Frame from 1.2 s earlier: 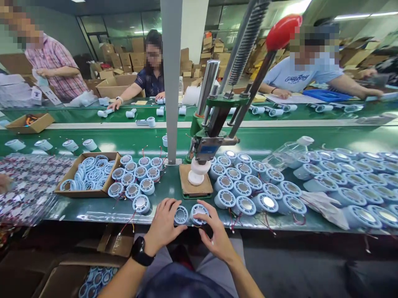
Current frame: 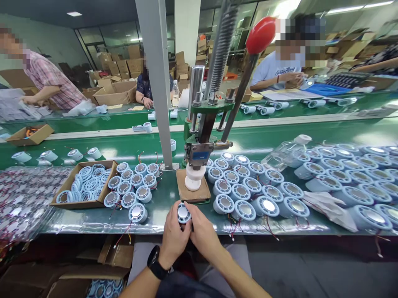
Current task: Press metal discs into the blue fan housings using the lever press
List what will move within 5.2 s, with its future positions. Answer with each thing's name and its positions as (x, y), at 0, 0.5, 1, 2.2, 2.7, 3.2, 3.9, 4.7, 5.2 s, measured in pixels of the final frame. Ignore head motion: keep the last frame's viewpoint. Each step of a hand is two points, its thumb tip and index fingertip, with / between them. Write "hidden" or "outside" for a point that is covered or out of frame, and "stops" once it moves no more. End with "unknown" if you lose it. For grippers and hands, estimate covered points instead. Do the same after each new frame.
press lever with red knob: (243, 87) (236, 94) (234, 195) (239, 94) (239, 94) (239, 94) (239, 94) (239, 94) (223, 100)
blue fan housing: (184, 215) (193, 180) (194, 181) (167, 171) stops
blue fan housing: hidden hidden hidden hidden (240, 129) (199, 222) (191, 220) (177, 191) (193, 178)
blue slotted ring cover: (184, 212) hidden hidden (167, 169) stops
blue slotted ring cover: hidden hidden hidden hidden hidden (173, 219) (174, 210) (177, 189) hidden
left hand: (185, 220)/(182, 203) (199, 182)/(193, 169) (199, 187)/(186, 164) (167, 196)/(163, 178) (104, 162)/(102, 166) (165, 229)/(174, 214) (177, 218)/(170, 196) (185, 197)/(179, 183) (198, 178)/(189, 172)
right hand: (190, 223)/(181, 205) (248, 18)/(224, 34) (261, 253)/(245, 248) unknown

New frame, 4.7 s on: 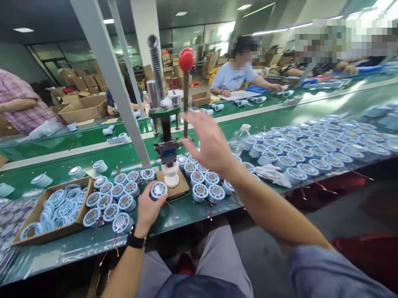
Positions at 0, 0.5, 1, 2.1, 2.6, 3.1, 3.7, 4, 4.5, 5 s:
press lever with red knob: (186, 98) (179, 106) (202, 159) (185, 100) stops
blue fan housing: (159, 192) (173, 177) hidden (151, 188) stops
blue fan housing: hidden hidden hidden hidden hidden (199, 212) (183, 214) (175, 214) (169, 216) (160, 186)
blue slotted ring cover: (159, 190) hidden hidden (150, 186) stops
blue slotted ring cover: hidden hidden hidden hidden hidden hidden (160, 218) (153, 216) (168, 213) (160, 183)
left hand: (166, 195)/(159, 184) (176, 175)/(168, 172) unknown
right hand: (185, 140)/(178, 118) (175, 35)/(167, 55) (208, 185)/(203, 186) (186, 139)/(188, 135) (193, 135)/(196, 131) (213, 221)/(193, 216) (177, 219)/(175, 205) (172, 221)/(172, 202) (170, 221)/(170, 199) (182, 104)/(179, 79)

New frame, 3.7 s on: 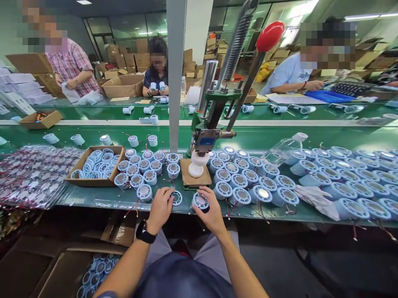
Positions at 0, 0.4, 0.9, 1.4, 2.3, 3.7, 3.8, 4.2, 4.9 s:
press lever with red knob: (249, 83) (249, 83) (249, 83) (249, 83) (269, 150) (245, 86) stops
blue fan housing: (201, 201) (191, 199) (186, 199) (184, 170) (197, 165) (163, 173) stops
blue slotted ring cover: (176, 198) (172, 194) (186, 196) (185, 167) hidden (163, 170) stops
left hand: (172, 196)/(176, 190) (174, 200)/(168, 185) (185, 202)/(183, 182) (190, 176)/(187, 164) (203, 170)/(189, 151) (156, 190)/(160, 177) (120, 173)/(127, 165) (107, 167)/(107, 168) (175, 206)/(180, 204)
right hand: (194, 203)/(196, 191) (188, 203)/(192, 188) (186, 204)/(191, 184) (250, 84)/(258, 52) (277, 166)/(274, 159) unknown

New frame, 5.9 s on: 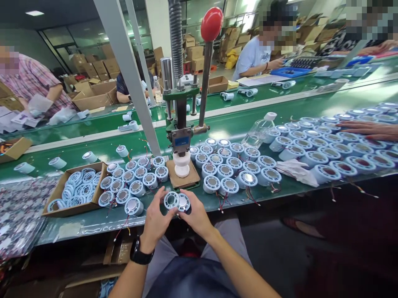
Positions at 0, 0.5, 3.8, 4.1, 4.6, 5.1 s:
blue fan housing: (183, 203) (177, 205) (163, 186) stops
blue fan housing: hidden hidden hidden (207, 199) (197, 199) (192, 203)
blue slotted ring cover: (172, 200) (177, 202) (162, 185) stops
blue slotted ring cover: hidden hidden hidden (145, 198) (178, 205) (183, 200)

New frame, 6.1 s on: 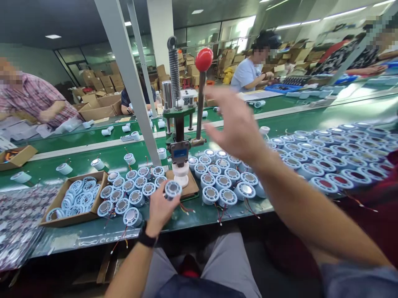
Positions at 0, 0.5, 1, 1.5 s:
press lever with red knob: (201, 99) (202, 101) (227, 144) (200, 98)
blue fan housing: (173, 191) (181, 177) (182, 177) (179, 184)
blue slotted ring cover: (173, 189) (175, 187) (177, 185) (179, 182)
left hand: (179, 202)/(173, 187) (187, 181)/(182, 167) (187, 182)/(178, 163) (185, 194)/(173, 171)
right hand: (202, 147)/(195, 122) (204, 46)/(192, 61) (238, 155)/(224, 150) (211, 162)/(212, 145)

